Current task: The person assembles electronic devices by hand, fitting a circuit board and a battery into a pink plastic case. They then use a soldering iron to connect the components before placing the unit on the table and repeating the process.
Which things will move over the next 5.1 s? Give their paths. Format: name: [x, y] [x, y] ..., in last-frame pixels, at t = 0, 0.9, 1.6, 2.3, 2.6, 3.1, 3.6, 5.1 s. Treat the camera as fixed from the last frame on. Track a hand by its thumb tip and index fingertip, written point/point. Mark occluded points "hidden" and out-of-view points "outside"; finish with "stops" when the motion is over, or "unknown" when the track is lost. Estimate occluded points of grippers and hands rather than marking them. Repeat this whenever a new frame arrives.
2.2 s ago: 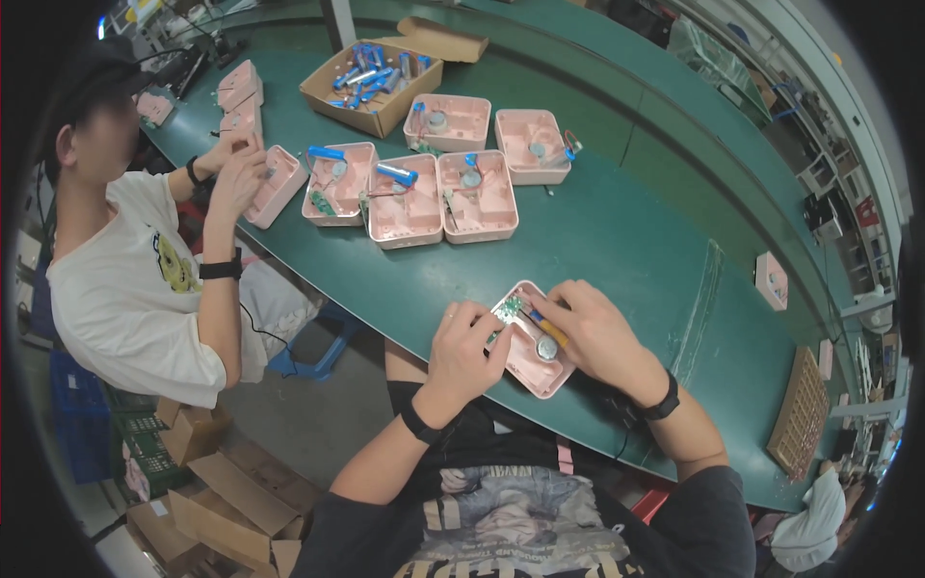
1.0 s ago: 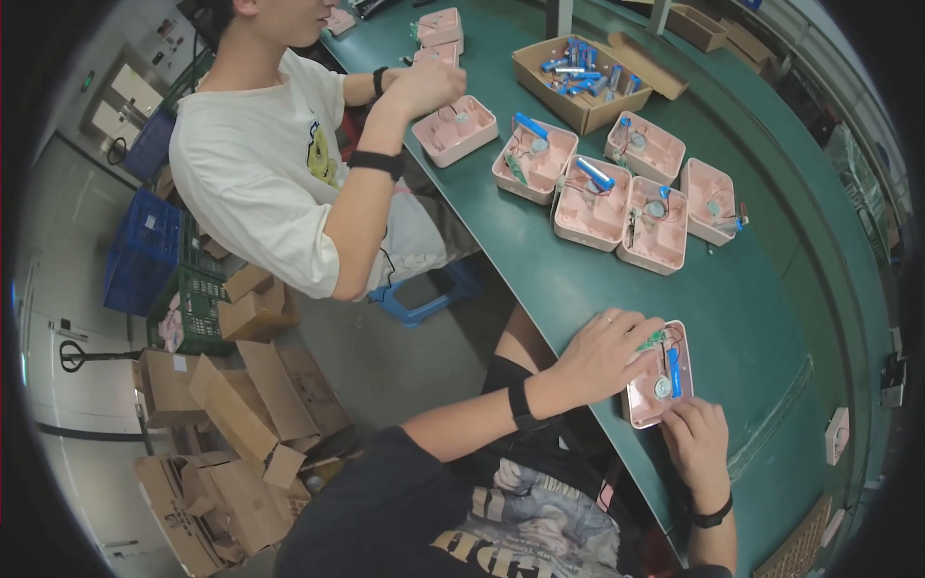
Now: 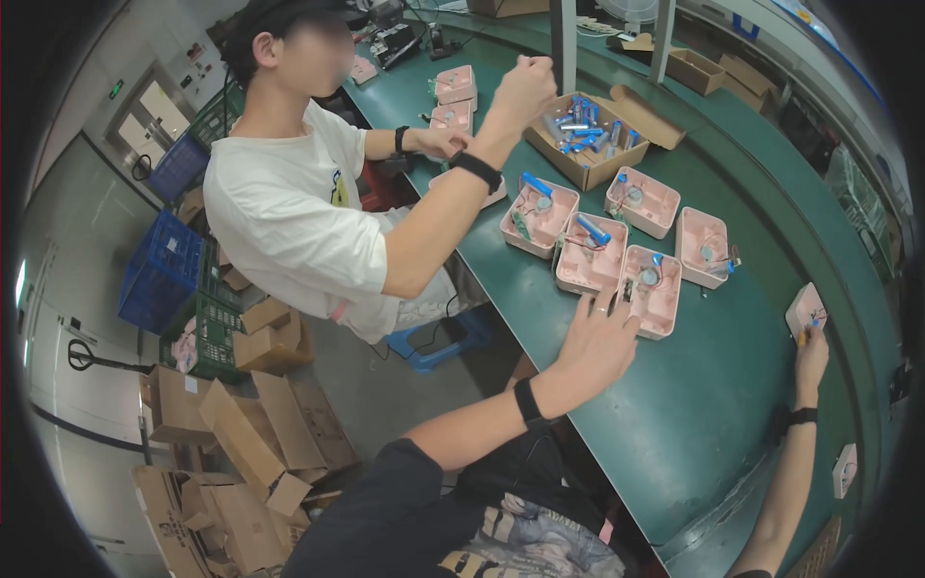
pink plastic case: [807, 314] [820, 341] stops
pink plastic case: [649, 292] [638, 382] [630, 406] [645, 408] [643, 408] [641, 413] [647, 407] [656, 409]
blue cylindrical battery: [811, 325] [825, 349] stops
blue cylindrical battery: [658, 264] [663, 376] [673, 365] [697, 361] [677, 367] [693, 356] [678, 365] [693, 376]
green circuit board: [629, 290] [623, 357] [646, 371] [678, 357] [638, 376] [631, 378] [638, 374] [642, 380]
left hand: [628, 344]/[633, 318] [606, 366]/[608, 356] [621, 364]/[615, 365] [621, 397]/[632, 365] [622, 397]/[632, 369] [622, 395]/[625, 383] [616, 392]/[614, 384] [622, 391]/[615, 389]
right hand: [805, 337]/[811, 328] [658, 386]/[667, 363] [656, 388]/[660, 367] [687, 388]/[692, 377] [657, 397]/[660, 382] [654, 397]/[656, 387] [672, 379]/[670, 362] [683, 388]/[690, 370]

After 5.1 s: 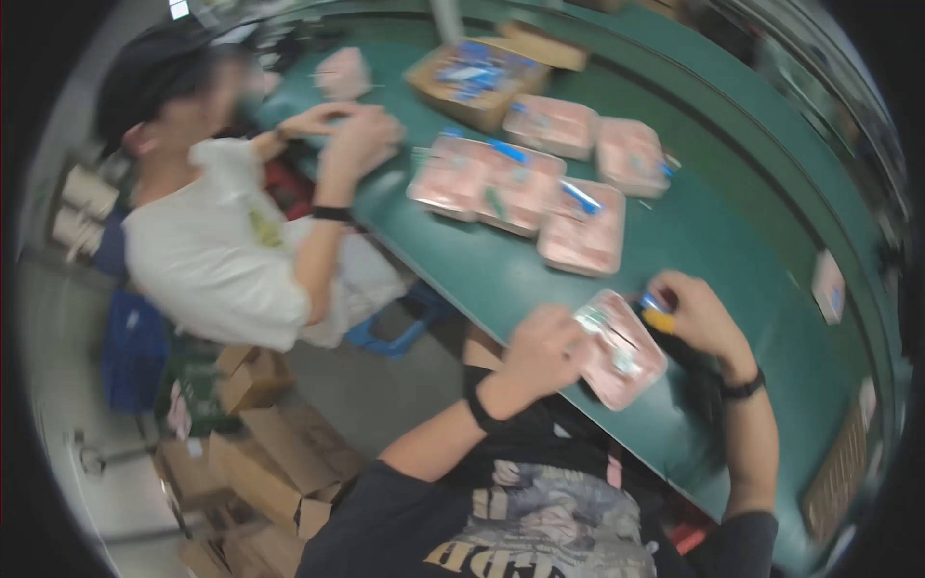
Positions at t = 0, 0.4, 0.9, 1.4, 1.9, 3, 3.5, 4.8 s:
pink plastic case: [616, 350] [638, 341] [628, 338] [624, 329] [635, 335] [757, 232] [774, 209] [774, 209]
pink plastic case: [582, 227] [582, 227] [582, 227] [582, 227] [582, 227] [588, 325] [581, 342] [587, 337]
blue cylindrical battery: [653, 302] [632, 321] [617, 325] [616, 321] [637, 327] [769, 241] [782, 222] [782, 222]
blue cylindrical battery: [580, 198] [580, 198] [580, 198] [580, 198] [580, 198] [612, 324] [593, 351] hidden
green circuit board: hidden hidden hidden hidden hidden [585, 279] [600, 292] [598, 293]
left hand: [578, 336]/[569, 337] [574, 338]/[568, 339] [573, 341]/[568, 341] [575, 340]/[569, 341] [571, 343]/[568, 337] [554, 323]/[542, 299] [583, 294]/[585, 274] [557, 336]/[555, 295]
right hand: [647, 318]/[651, 296] [616, 343]/[620, 311] [613, 337]/[609, 308] [616, 344]/[613, 325] [631, 396]/[629, 359] [738, 290]/[739, 270] [599, 361]/[595, 330] [616, 327]/[619, 309]

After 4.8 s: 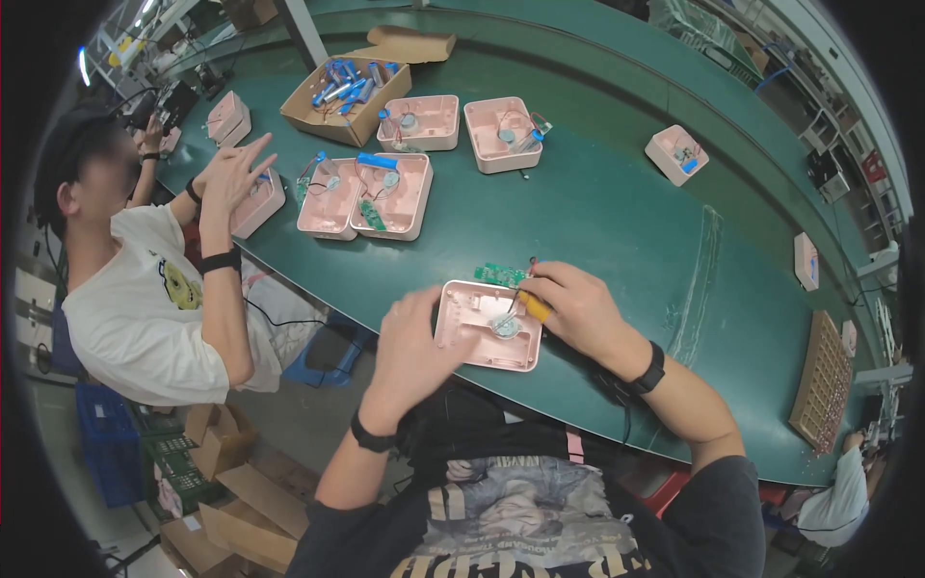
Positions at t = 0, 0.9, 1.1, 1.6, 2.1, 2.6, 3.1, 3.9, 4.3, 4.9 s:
pink plastic case: [488, 327] [505, 349] [505, 349] [510, 351] [501, 351] [515, 339] [501, 329] [500, 328] [607, 211] [676, 156]
pink plastic case: [392, 195] [392, 195] [392, 195] [392, 195] [392, 195] [392, 195] [392, 195] [392, 195] [392, 195] [469, 305]
blue cylindrical battery: hidden [524, 279] [525, 281] [514, 277] [501, 272] [527, 271] [519, 308] [525, 322] [628, 218] [689, 162]
blue cylindrical battery: [377, 160] [377, 160] [377, 160] [377, 160] [377, 160] [377, 160] [377, 160] [377, 160] [377, 160] [516, 281]
green circuit board: [500, 275] [495, 319] [494, 317] [506, 313] [501, 313] [489, 309] [484, 307] [494, 303] [608, 181] hidden
green circuit board: [371, 215] [371, 215] [371, 215] [371, 215] [371, 215] [371, 215] [371, 215] [371, 215] [371, 215] [438, 287]
left hand: [467, 327]/[456, 287] [491, 337]/[483, 303] [491, 336]/[482, 305] [493, 333]/[488, 326] [490, 335]/[488, 328] [480, 332]/[473, 327] [476, 326]/[469, 323] [475, 306]/[468, 286] [442, 267]/[426, 226] [447, 335]/[432, 310]
right hand: [528, 304]/[525, 286] [530, 327]/[521, 310] [529, 326]/[518, 307] [528, 325]/[520, 311] [530, 326]/[513, 309] [531, 296]/[517, 266] [528, 337]/[516, 300] [562, 388]/[548, 370] [627, 262]/[628, 245] [535, 280]/[528, 249]

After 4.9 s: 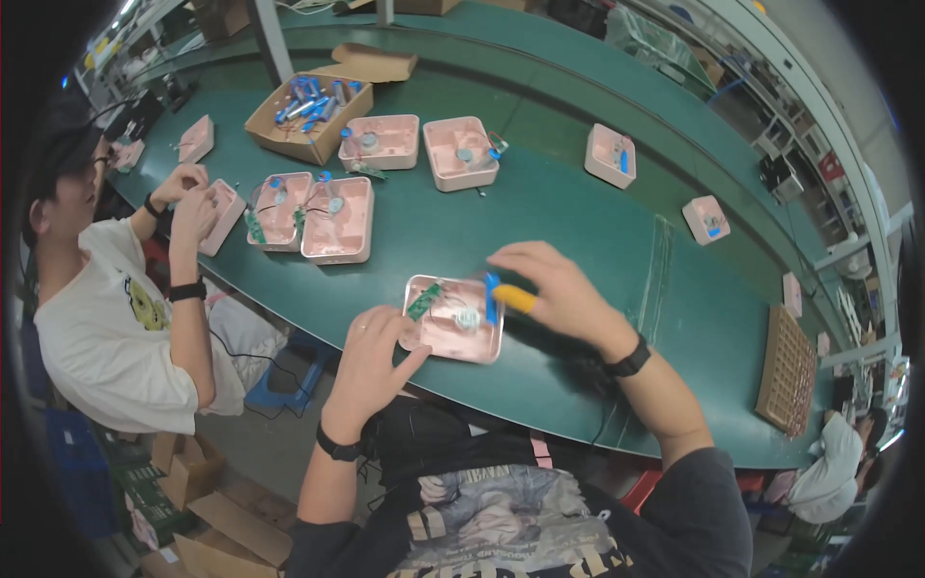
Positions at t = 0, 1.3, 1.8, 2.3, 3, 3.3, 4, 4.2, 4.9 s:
pink plastic case: [452, 318] [464, 355] [434, 346] [436, 341] [487, 340] [497, 337] [504, 339] [498, 336] [508, 341]
blue cylindrical battery: [491, 296] hidden hidden hidden hidden [511, 304] [521, 290] stops
green circuit board: [423, 302] [462, 317] [450, 289] [412, 314] [459, 306] [469, 310] [483, 310] stops
left hand: [422, 350]/[408, 326] [448, 309]/[445, 301] [446, 357]/[447, 316] [460, 348]/[453, 322] [450, 347]/[451, 338] stops
right hand: [505, 296]/[499, 267] [498, 333]/[490, 314] [519, 314]/[520, 299] [493, 336]/[485, 322] [484, 324]/[476, 314] [527, 311]/[515, 287] [492, 353]/[489, 326] [482, 371]/[482, 345] [510, 311]/[498, 289]

